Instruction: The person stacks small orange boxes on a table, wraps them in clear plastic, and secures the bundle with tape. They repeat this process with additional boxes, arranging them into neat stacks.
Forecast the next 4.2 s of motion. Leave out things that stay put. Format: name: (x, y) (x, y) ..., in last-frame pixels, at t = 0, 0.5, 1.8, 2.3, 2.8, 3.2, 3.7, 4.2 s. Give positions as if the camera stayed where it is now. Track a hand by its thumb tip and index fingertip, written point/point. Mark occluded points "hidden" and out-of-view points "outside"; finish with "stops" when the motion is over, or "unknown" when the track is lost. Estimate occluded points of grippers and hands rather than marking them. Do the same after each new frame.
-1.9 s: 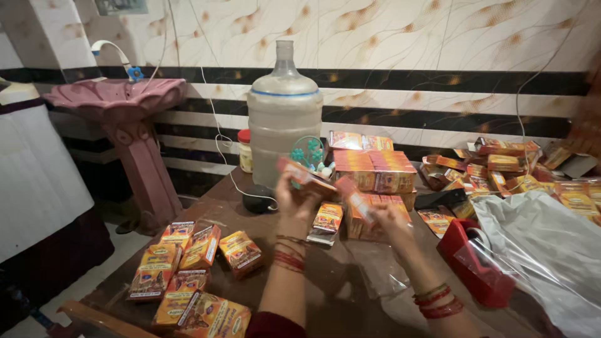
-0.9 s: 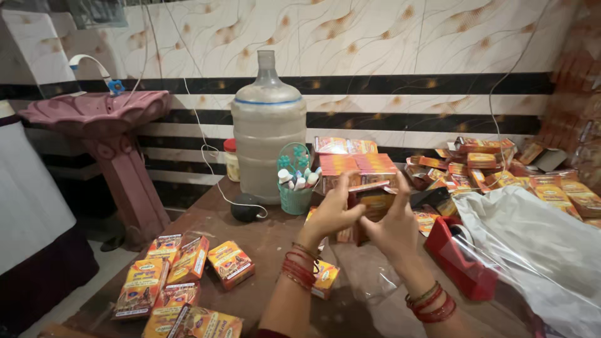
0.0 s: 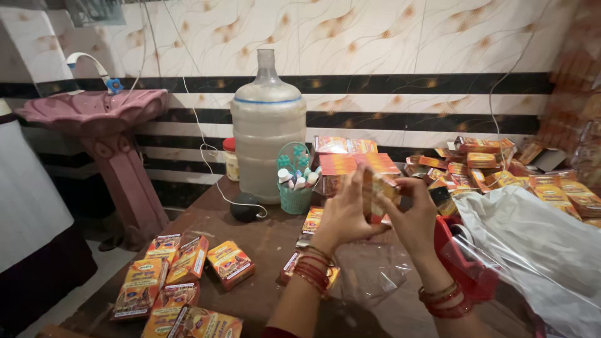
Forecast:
small orange printed box: (379, 195) (374, 201) (340, 224) (321, 229) (319, 231) (319, 229) (328, 226) (328, 218)
left hand: (388, 226)/(361, 163) (380, 223)/(365, 165) (347, 209)/(345, 192) (327, 195)/(326, 191) (328, 192)/(326, 194) (327, 193)/(327, 196) (334, 197)/(336, 193) (331, 181)/(330, 182)
right hand: (380, 197)/(396, 184) (388, 194)/(386, 184) (363, 202)/(361, 194) (341, 204)/(343, 200) (340, 203)/(341, 200) (339, 200)/(340, 199) (354, 195)/(355, 190) (353, 213)/(348, 185)

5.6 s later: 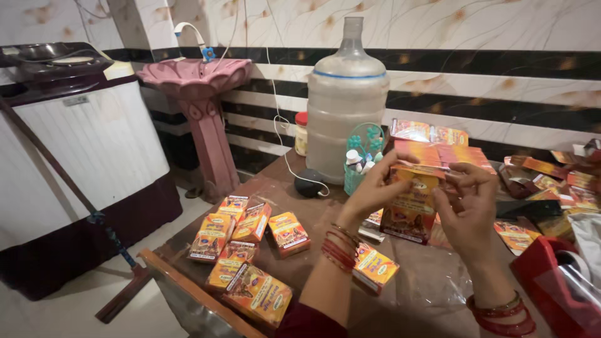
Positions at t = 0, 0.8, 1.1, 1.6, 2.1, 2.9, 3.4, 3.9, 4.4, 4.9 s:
small orange printed box: (413, 203) (453, 193) (452, 198) (474, 210) (508, 231) (454, 266) (435, 261) (423, 255) (418, 253) (415, 254)
clear plastic wrapper: (434, 280) (434, 280) (434, 280) (434, 280) (434, 280) (440, 259) (452, 256) (450, 259) (450, 269) (449, 262)
left hand: (415, 184)/(416, 162) (449, 200)/(431, 154) (445, 209)/(448, 182) (464, 209)/(480, 197) (435, 198)/(425, 187) (421, 243)/(424, 236) (418, 267)/(425, 248) (407, 264)/(413, 244) (403, 259)/(409, 239) (407, 269)/(412, 251)
right hand: (435, 192)/(460, 179) (476, 231)/(479, 210) (490, 221)/(498, 198) (490, 209)/(486, 192) (528, 234)/(505, 228) (476, 261)/(452, 258) (435, 240)/(428, 246) (416, 264)/(424, 242) (421, 273)/(423, 248) (405, 266)/(418, 247)

